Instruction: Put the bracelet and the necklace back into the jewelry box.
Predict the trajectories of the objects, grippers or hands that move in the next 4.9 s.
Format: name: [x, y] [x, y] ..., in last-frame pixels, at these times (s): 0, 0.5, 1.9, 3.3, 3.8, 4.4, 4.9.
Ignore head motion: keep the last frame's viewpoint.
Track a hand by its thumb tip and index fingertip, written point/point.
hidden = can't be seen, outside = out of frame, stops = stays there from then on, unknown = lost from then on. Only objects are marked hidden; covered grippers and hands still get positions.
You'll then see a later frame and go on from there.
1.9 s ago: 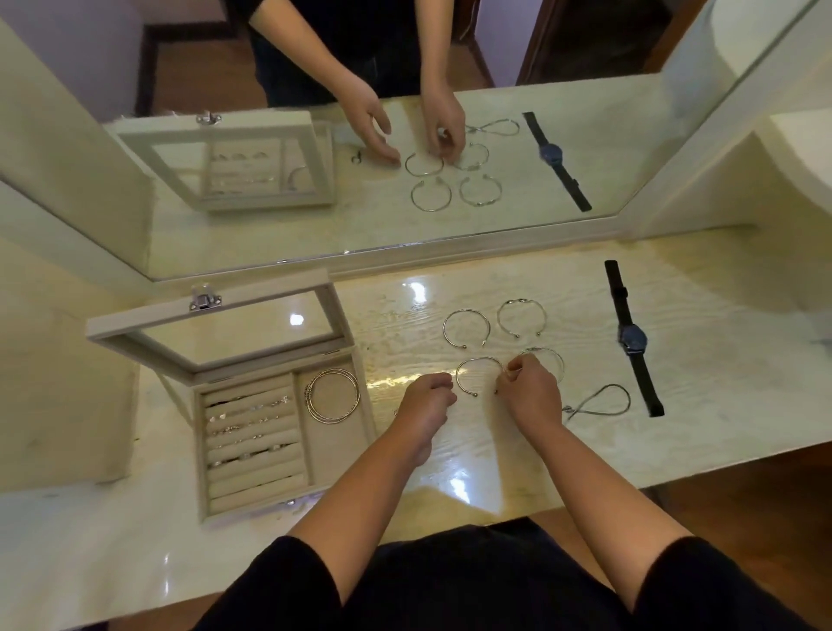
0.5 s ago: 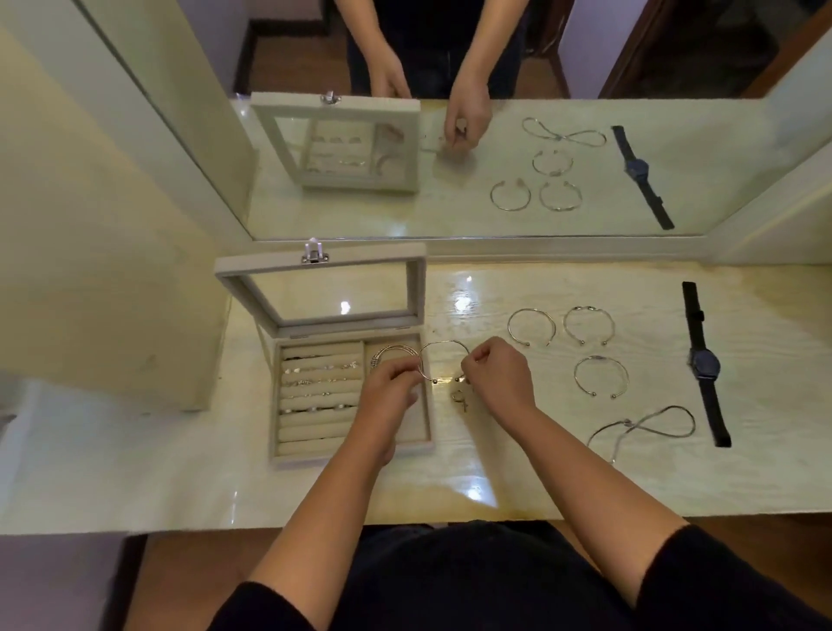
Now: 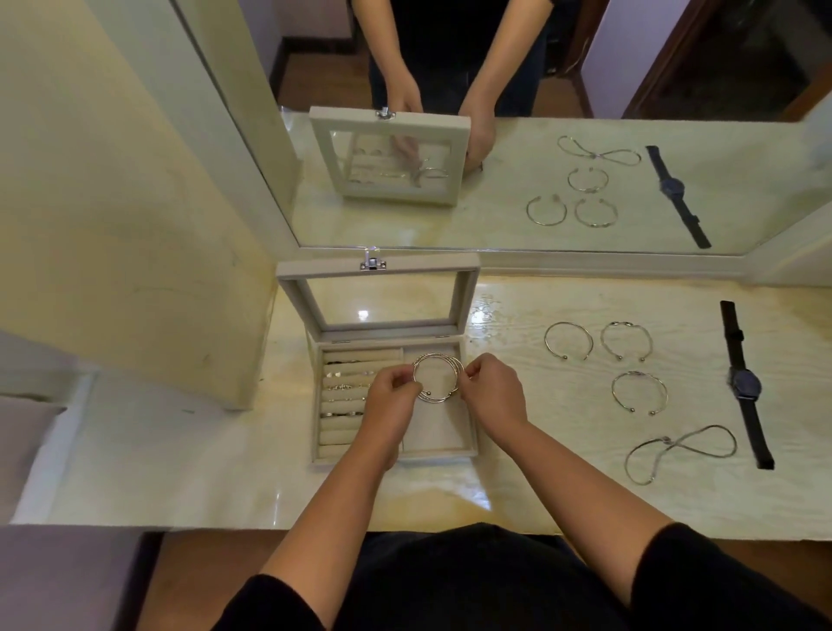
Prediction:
silver open bangle: [640, 393] [640, 393] [640, 393] [596, 400] [488, 383] [436, 376] [431, 377]
left hand: [419, 384]/[418, 368] [417, 382]/[416, 364] [558, 402]/[573, 394] [586, 398]/[584, 388] [468, 398]/[472, 373] [421, 396]/[421, 369] [419, 391]/[416, 365]
right hand: [463, 372]/[465, 376] [465, 369]/[463, 373] [583, 391]/[579, 393] [621, 404]/[623, 412] [519, 382]/[516, 384] [467, 366]/[466, 369] [465, 361]/[465, 359]

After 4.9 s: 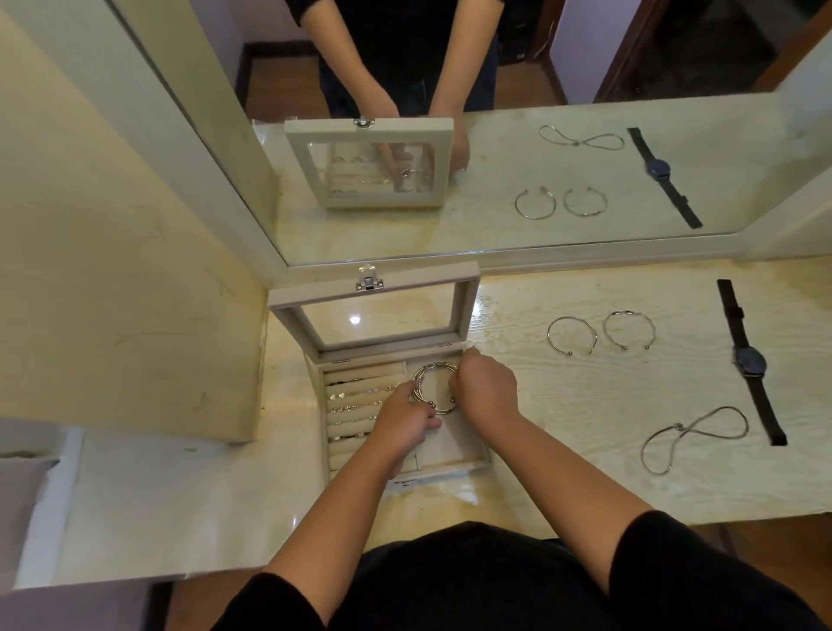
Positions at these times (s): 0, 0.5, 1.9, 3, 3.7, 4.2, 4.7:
plain silver open bangle: [571, 336] [571, 336] [571, 336] [567, 345] [522, 366] [448, 372] [440, 382]
left hand: [427, 405]/[421, 377] [428, 406]/[420, 379] [546, 394]/[550, 380] [549, 361]/[548, 350] [502, 384]/[502, 368] [428, 402]/[431, 378] [422, 405]/[420, 384]
right hand: [470, 368]/[470, 365] [472, 375]/[464, 373] [605, 371]/[598, 374] [592, 354]/[597, 371] [544, 375]/[547, 386] [472, 376]/[476, 387] [465, 382]/[474, 402]

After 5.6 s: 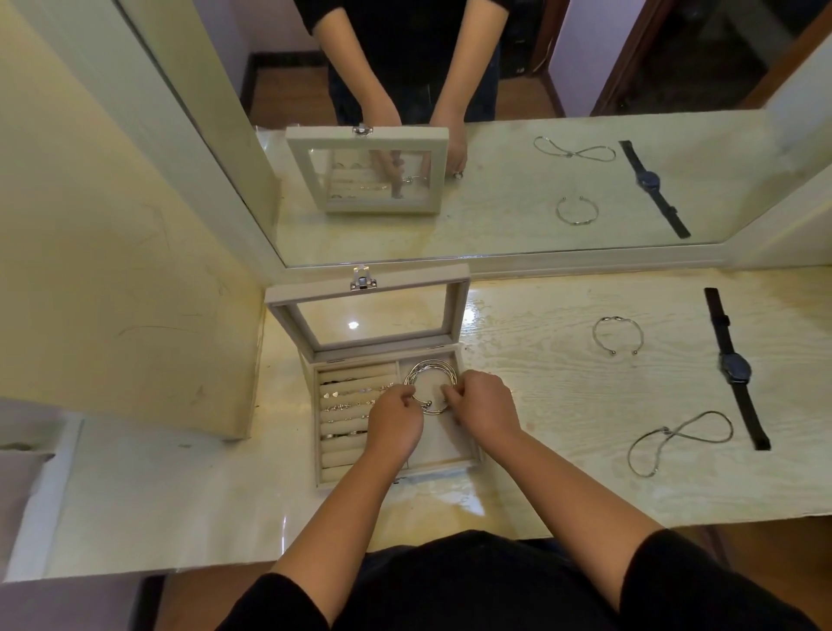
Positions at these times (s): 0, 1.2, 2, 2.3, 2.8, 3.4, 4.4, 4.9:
silver chain necklace: [675, 436] [675, 436] [650, 436] [657, 439] [660, 441] [609, 400] [475, 398] [437, 410]
left hand: [412, 402]/[416, 388] [581, 433]/[597, 429] [635, 444]/[623, 434] [633, 441]/[626, 440] [630, 437]/[639, 451] [608, 399]/[623, 400] [461, 377]/[470, 390] [437, 382]/[438, 395]
right hand: [444, 385]/[456, 401] [629, 421]/[626, 425] [717, 423]/[720, 418] [729, 426]/[736, 420] [713, 428]/[718, 444] [639, 397]/[652, 399] [477, 397]/[467, 383] [441, 414]/[440, 414]

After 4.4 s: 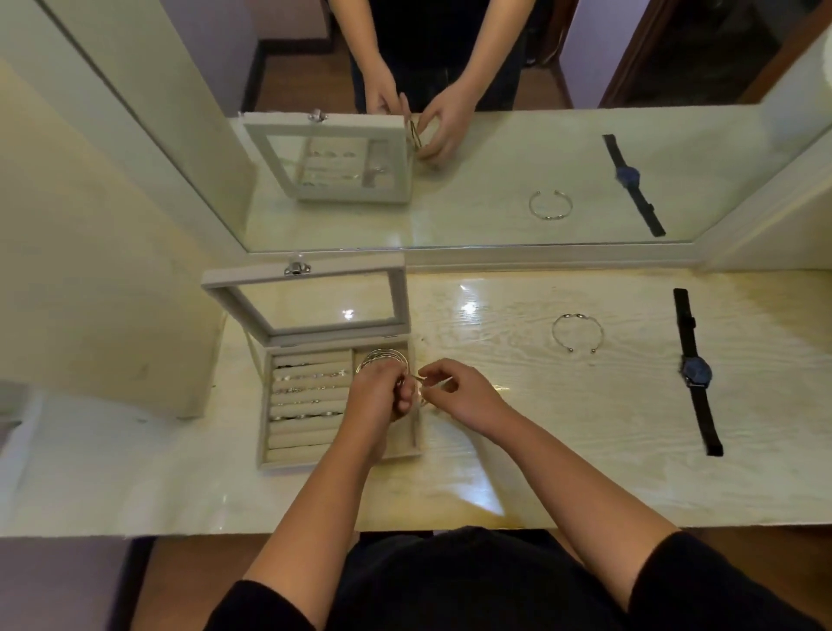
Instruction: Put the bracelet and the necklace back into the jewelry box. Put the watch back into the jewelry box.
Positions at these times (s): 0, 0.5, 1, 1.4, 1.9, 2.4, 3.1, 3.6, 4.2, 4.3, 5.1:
silver chain necklace: [419, 388] [374, 398] [382, 414] [385, 429] stops
left hand: [401, 366]/[404, 379] [378, 370]/[373, 383] [369, 411]/[371, 405] [363, 420]/[371, 420] [372, 417]/[367, 416] [358, 418]/[379, 420] [346, 436]/[359, 439] [350, 432]/[372, 430] [379, 390]/[406, 388] [414, 394]/[441, 393] [567, 428]/[583, 428]
right hand: [420, 387]/[413, 373] [384, 402]/[382, 402] [404, 399]/[417, 406] [398, 414]/[415, 413] [404, 410]/[414, 411] [399, 409]/[395, 417] [405, 413]/[390, 421] [417, 413]/[398, 423] [439, 384]/[422, 389] [458, 387]/[443, 389] [605, 415]/[593, 404]

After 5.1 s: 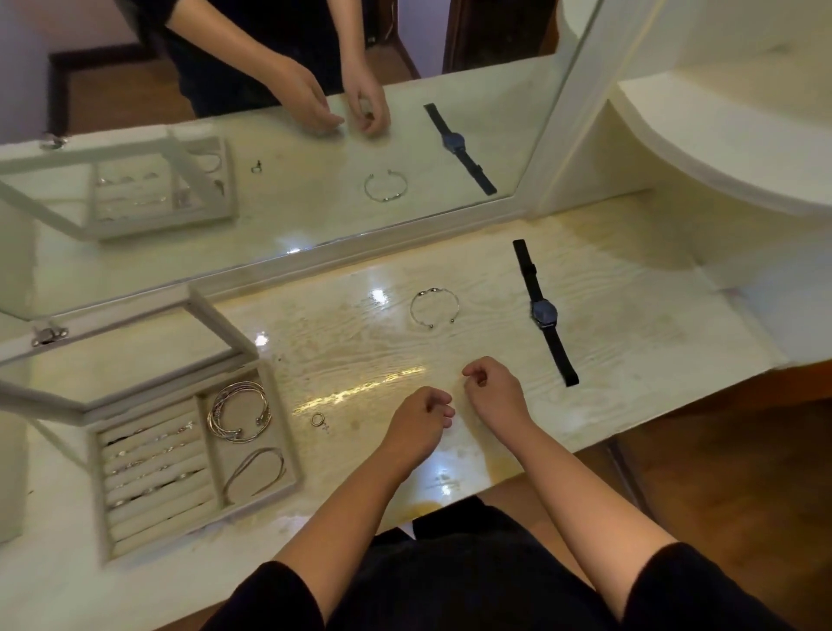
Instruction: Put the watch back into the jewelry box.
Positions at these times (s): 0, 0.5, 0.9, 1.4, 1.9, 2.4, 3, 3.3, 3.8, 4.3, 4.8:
black watch with blue dial: [543, 314] [543, 314] [543, 313] [541, 314] [542, 313] [539, 313] [464, 324] [406, 339] [336, 367] [291, 404] [265, 432]
left hand: [437, 406]/[453, 400] [474, 395]/[488, 387] [485, 391]/[497, 383] [492, 383]/[504, 377] [498, 371]/[512, 368] [504, 368]/[519, 362] [444, 325]/[475, 327] [382, 330]/[425, 330] [304, 345]/[345, 352] [266, 372]/[285, 383] [245, 402]/[258, 413]
right hand: [474, 379]/[463, 372] [525, 358]/[531, 344] [562, 363]/[566, 347] [559, 365]/[564, 359] [552, 360]/[545, 360] [543, 342]/[539, 319] [475, 365]/[477, 350] [438, 393]/[431, 377] [353, 413]/[341, 395] [292, 384]/[266, 396] [243, 392]/[242, 393]

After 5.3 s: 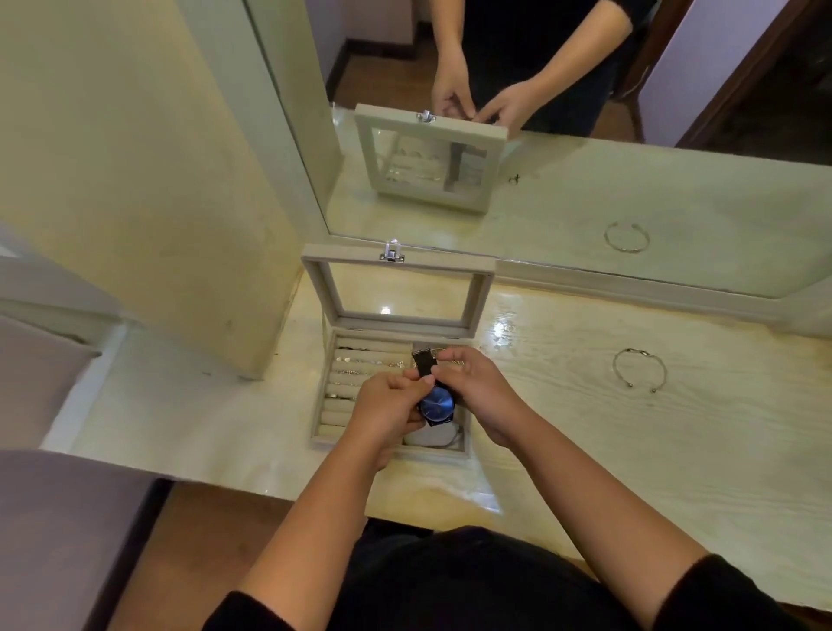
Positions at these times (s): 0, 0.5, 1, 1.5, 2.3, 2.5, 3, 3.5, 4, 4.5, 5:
black watch with blue dial: [437, 405] [387, 419] [363, 407] [353, 416] [341, 420] stops
left hand: [432, 375]/[423, 388] [399, 388]/[399, 396] [380, 419]/[366, 393] [360, 423]/[360, 399] [342, 427]/[342, 398] [341, 429]/[343, 399] [343, 425]/[345, 391] [340, 423]/[339, 391] [342, 422]/[347, 394] [302, 395]/[315, 385] [313, 411]/[314, 401]
right hand: [432, 364]/[433, 353] [400, 365]/[401, 366] [397, 386]/[400, 384] [413, 402]/[418, 399] [412, 425]/[410, 417] [414, 430]/[407, 425] [415, 420]/[412, 428] [428, 403]/[416, 401] [401, 416]/[405, 415] [420, 396]/[412, 397] [461, 390]/[471, 379]

